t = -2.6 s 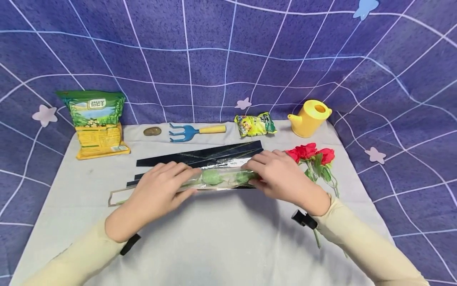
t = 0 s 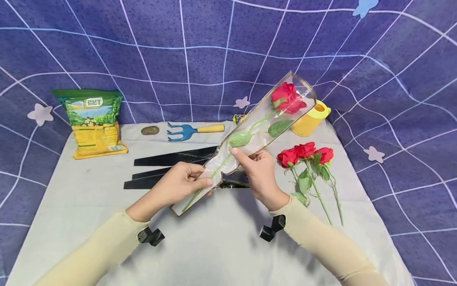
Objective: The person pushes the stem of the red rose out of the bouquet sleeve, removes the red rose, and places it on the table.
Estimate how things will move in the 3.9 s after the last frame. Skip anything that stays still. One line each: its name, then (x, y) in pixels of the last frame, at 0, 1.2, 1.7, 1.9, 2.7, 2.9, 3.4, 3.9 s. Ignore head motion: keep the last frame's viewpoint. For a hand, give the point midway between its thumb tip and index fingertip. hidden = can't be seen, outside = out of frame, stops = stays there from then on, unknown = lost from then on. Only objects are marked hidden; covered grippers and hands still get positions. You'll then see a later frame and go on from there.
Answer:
red rose with green stem: (234, 148) (250, 139) (248, 140) (246, 140) (244, 142) (242, 140) (245, 142) (257, 139)
clear gold-edged bouquet sleeve: (240, 148) (246, 145) (244, 146) (240, 146) (237, 149) (234, 151) (231, 156) (235, 157)
left hand: (207, 183) (195, 183) (194, 184) (198, 180) (204, 181) (202, 180) (202, 180) (196, 187)
right hand: (230, 148) (246, 140) (255, 132) (254, 131) (244, 138) (238, 140) (230, 150) (244, 141)

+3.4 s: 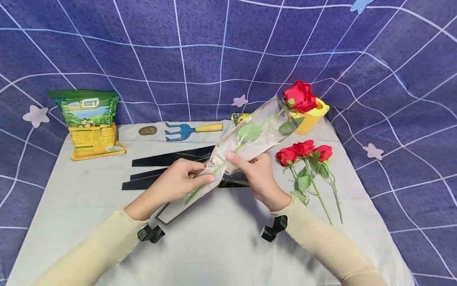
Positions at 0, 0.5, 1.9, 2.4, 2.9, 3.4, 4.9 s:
red rose with green stem: (243, 141) (255, 138) (251, 136) (251, 137) (253, 136) (261, 134) (239, 141)
clear gold-edged bouquet sleeve: (228, 156) (232, 156) (229, 152) (228, 156) (223, 161) (224, 161) (207, 161)
left hand: (200, 180) (193, 187) (201, 175) (199, 178) (203, 176) (196, 181) (179, 178)
right hand: (227, 149) (241, 140) (248, 134) (247, 136) (233, 147) (243, 140) (259, 154)

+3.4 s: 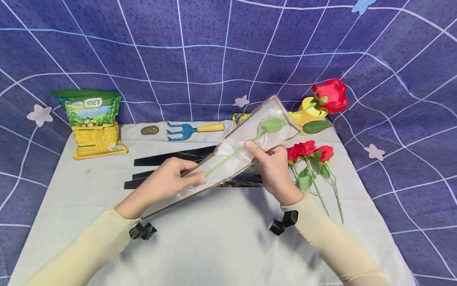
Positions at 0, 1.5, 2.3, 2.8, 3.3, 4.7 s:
red rose with green stem: (262, 133) (241, 140) (242, 148) (242, 150) (261, 149) (290, 209)
clear gold-edged bouquet sleeve: (226, 160) (209, 161) (206, 166) (206, 168) (209, 175) (203, 192)
left hand: (198, 180) (181, 177) (179, 180) (177, 183) (175, 189) (192, 188)
right hand: (244, 140) (260, 153) (278, 136) (279, 138) (298, 134) (279, 175)

